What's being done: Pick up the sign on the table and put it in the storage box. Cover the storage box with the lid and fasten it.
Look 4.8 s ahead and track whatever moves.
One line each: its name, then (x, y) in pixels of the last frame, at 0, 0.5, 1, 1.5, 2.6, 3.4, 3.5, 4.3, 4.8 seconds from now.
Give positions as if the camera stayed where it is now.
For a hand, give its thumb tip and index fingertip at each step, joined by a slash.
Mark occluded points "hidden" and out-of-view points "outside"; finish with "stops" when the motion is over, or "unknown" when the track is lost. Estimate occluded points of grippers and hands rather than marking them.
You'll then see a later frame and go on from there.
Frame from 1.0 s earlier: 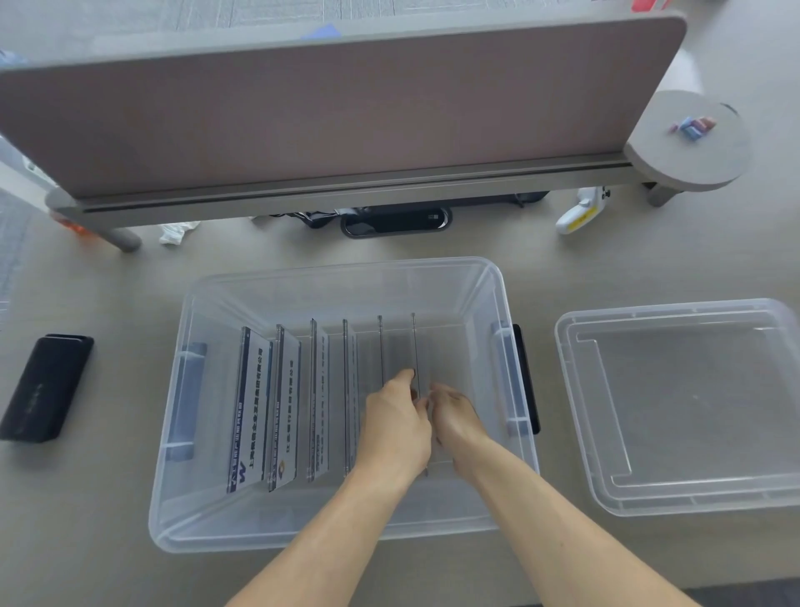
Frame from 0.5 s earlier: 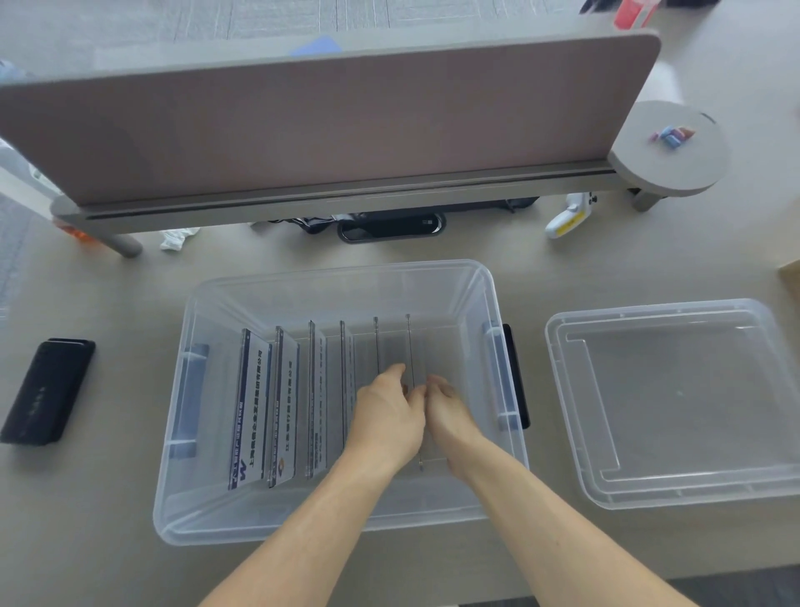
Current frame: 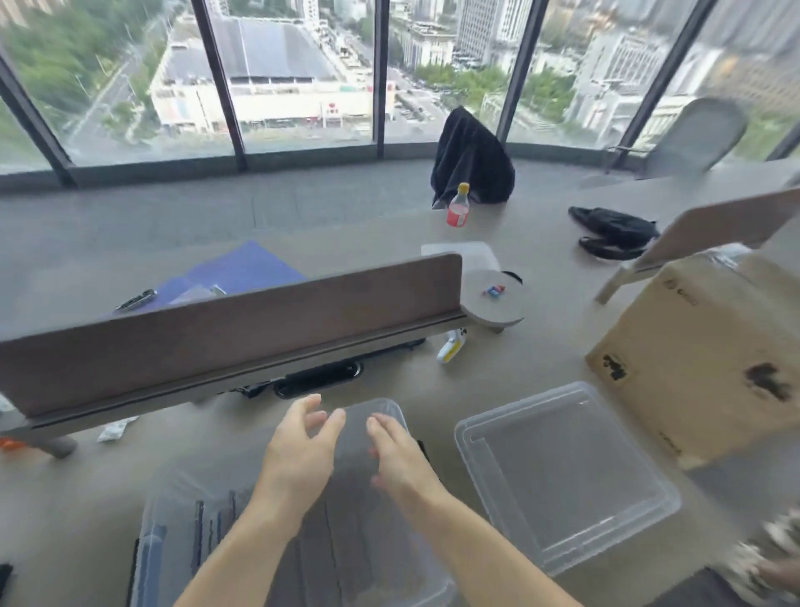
clear plastic box lid: (566, 473) (566, 473) (569, 474) (556, 478) (449, 347) (284, 460) (293, 470) (297, 538) (294, 536)
left hand: (337, 407)/(322, 390) (499, 418)/(475, 403) (516, 427)/(488, 433) (496, 465)/(487, 465) (299, 358)/(300, 356) (26, 570)/(34, 541) (45, 557)/(53, 540) (131, 578)/(119, 559) (143, 565)/(137, 552)
right hand: (372, 420)/(369, 411) (561, 427)/(549, 421) (635, 408)/(628, 411) (621, 435)/(636, 429) (591, 312)/(586, 324) (457, 369)/(435, 375) (444, 385)/(445, 364) (423, 479)/(415, 463) (413, 480)/(405, 468)

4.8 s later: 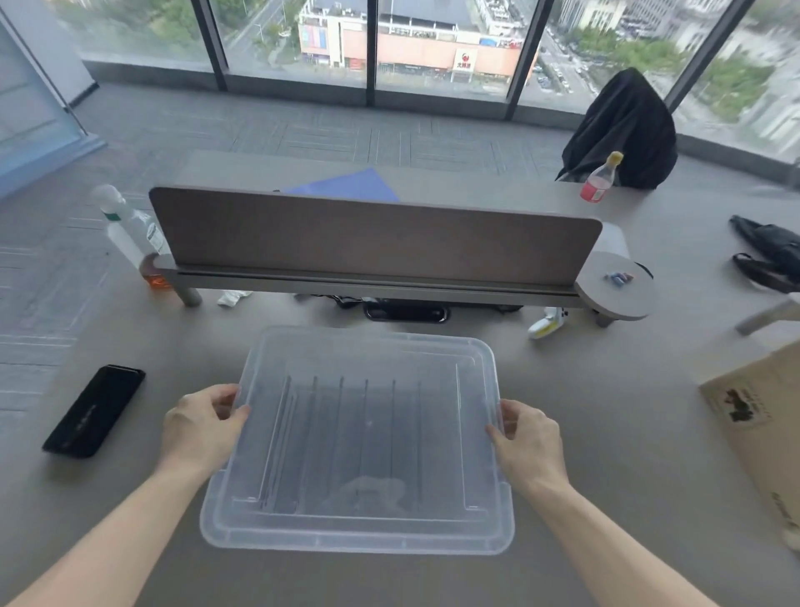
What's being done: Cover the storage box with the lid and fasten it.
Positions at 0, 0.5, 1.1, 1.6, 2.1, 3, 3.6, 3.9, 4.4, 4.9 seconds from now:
black box latch: (227, 425) (227, 425) (227, 425) (227, 425) (232, 402) (237, 409) (235, 419) stops
black box latch: (501, 442) (501, 442) (501, 442) (501, 442) (500, 417) (497, 416) (497, 424) stops
left hand: (245, 406)/(242, 394) (246, 408)/(242, 394) (295, 413)/(280, 364) (268, 401)/(220, 371) (254, 419)/(239, 420) (255, 419)/(242, 440) (294, 391)/(255, 346) (367, 404)/(354, 356) (369, 420)/(353, 372) (369, 417)/(353, 379)
right hand: (490, 428)/(484, 414) (488, 425)/(485, 412) (473, 442)/(479, 394) (473, 435)/(516, 399) (477, 438)/(490, 434) (489, 440)/(492, 437) (440, 415)/(472, 365) (383, 415)/(388, 367) (381, 425)/(390, 384) (390, 423)/(389, 372)

